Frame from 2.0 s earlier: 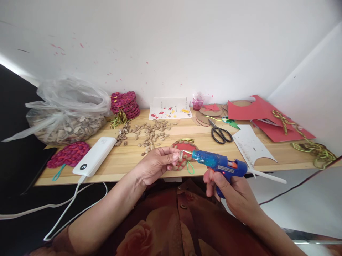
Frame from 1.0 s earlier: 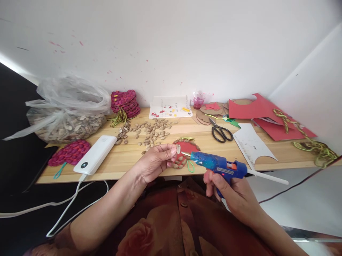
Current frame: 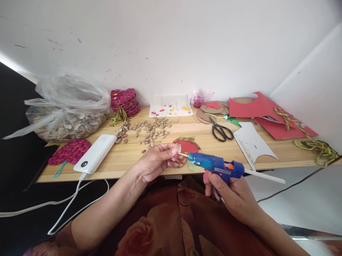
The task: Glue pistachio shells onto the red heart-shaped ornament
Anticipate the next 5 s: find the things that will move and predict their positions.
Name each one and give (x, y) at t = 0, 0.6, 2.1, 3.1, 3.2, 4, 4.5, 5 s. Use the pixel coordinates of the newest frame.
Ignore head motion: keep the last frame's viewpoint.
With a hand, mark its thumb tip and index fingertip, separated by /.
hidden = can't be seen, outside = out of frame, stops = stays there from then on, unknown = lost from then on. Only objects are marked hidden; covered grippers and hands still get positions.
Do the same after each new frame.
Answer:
blue hot glue gun: (219, 167) (220, 166) (214, 137) stops
left hand: (181, 150)/(176, 155) (181, 150)/(176, 154) (181, 141)/(181, 142) (180, 141)/(181, 143) (180, 141)/(181, 143) (175, 137)/(179, 139) (180, 140)/(182, 142) (181, 140)/(182, 143)
right hand: (210, 174)/(205, 186) (210, 174)/(205, 186) (212, 135)/(204, 141) stops

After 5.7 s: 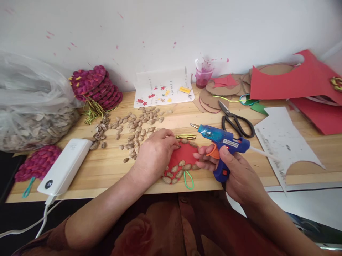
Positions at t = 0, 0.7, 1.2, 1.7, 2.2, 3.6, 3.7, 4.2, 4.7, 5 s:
blue hot glue gun: (224, 144) (224, 146) (223, 146) (223, 148) (224, 149) (236, 157) (237, 156) (230, 144) (229, 146) (227, 149)
red ornament edged with shells: (183, 159) (183, 159) (183, 159) (183, 159) (183, 159) (179, 166) (180, 167) (179, 163) stops
left hand: (175, 143)/(177, 146) (166, 157)/(179, 146) (167, 158)/(179, 146) (168, 159)/(178, 147) (163, 157)/(177, 147) (160, 172)/(166, 149) (160, 174)/(165, 151) (161, 180)/(164, 153) (122, 157)/(126, 156) (128, 165)/(130, 166)
right hand: (222, 146)/(209, 150) (221, 147)/(209, 152) (220, 148)/(209, 153) (217, 150)/(207, 154) (217, 150)/(206, 154) (229, 156)/(217, 160) (229, 154)/(218, 159) (225, 141)/(214, 144) (227, 148)/(216, 148) (222, 150)/(213, 150)

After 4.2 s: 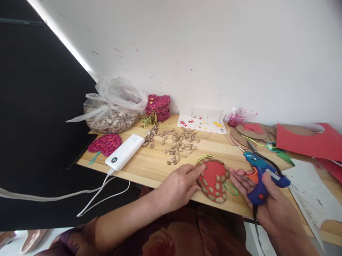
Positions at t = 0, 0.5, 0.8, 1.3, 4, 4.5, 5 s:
left hand: (199, 188)/(206, 166) (169, 159)/(171, 159) (170, 167)/(172, 168) (163, 160)/(165, 160) (142, 144)/(144, 131) (138, 144)/(141, 133) (145, 142)/(149, 139)

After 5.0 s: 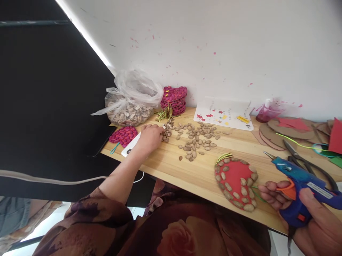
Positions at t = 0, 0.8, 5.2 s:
left hand: (160, 135)/(164, 133) (161, 133)/(163, 134) (166, 141)/(170, 137)

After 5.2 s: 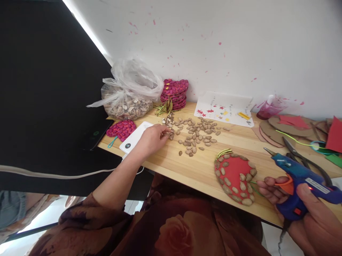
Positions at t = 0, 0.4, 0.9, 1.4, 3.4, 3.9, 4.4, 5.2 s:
left hand: (166, 136)/(170, 132) (162, 135)/(166, 130) (162, 135)/(166, 135) (162, 134)/(165, 135) (169, 132)/(173, 131) (171, 136)/(175, 136) (172, 136)/(176, 136) (166, 139)/(170, 139)

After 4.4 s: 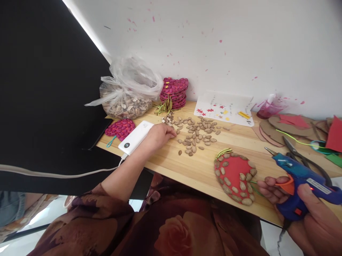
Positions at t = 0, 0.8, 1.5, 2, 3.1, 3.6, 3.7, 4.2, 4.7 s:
blue hot glue gun: (305, 185) (305, 184) (305, 185) (305, 185) (304, 184) (304, 184) (305, 184) (312, 187) (289, 190)
pistachio shell: hidden hidden hidden hidden (177, 127) (168, 136) (168, 137) (168, 141) (225, 181)
left hand: (172, 135)/(176, 136) (166, 139)/(169, 139) (163, 128)/(167, 129) (172, 128)/(174, 129) (174, 128)/(176, 127) (164, 138)/(167, 137) (165, 138)/(167, 139) (165, 142)/(168, 143) (226, 185)/(223, 178)
right hand: (290, 181)/(280, 179) (291, 181)/(279, 179) (289, 184)/(283, 179) (289, 182)/(282, 176) (290, 183)/(284, 181) (287, 183)/(281, 180) (289, 181)/(280, 179) (305, 184)/(282, 179) (256, 191)/(253, 190)

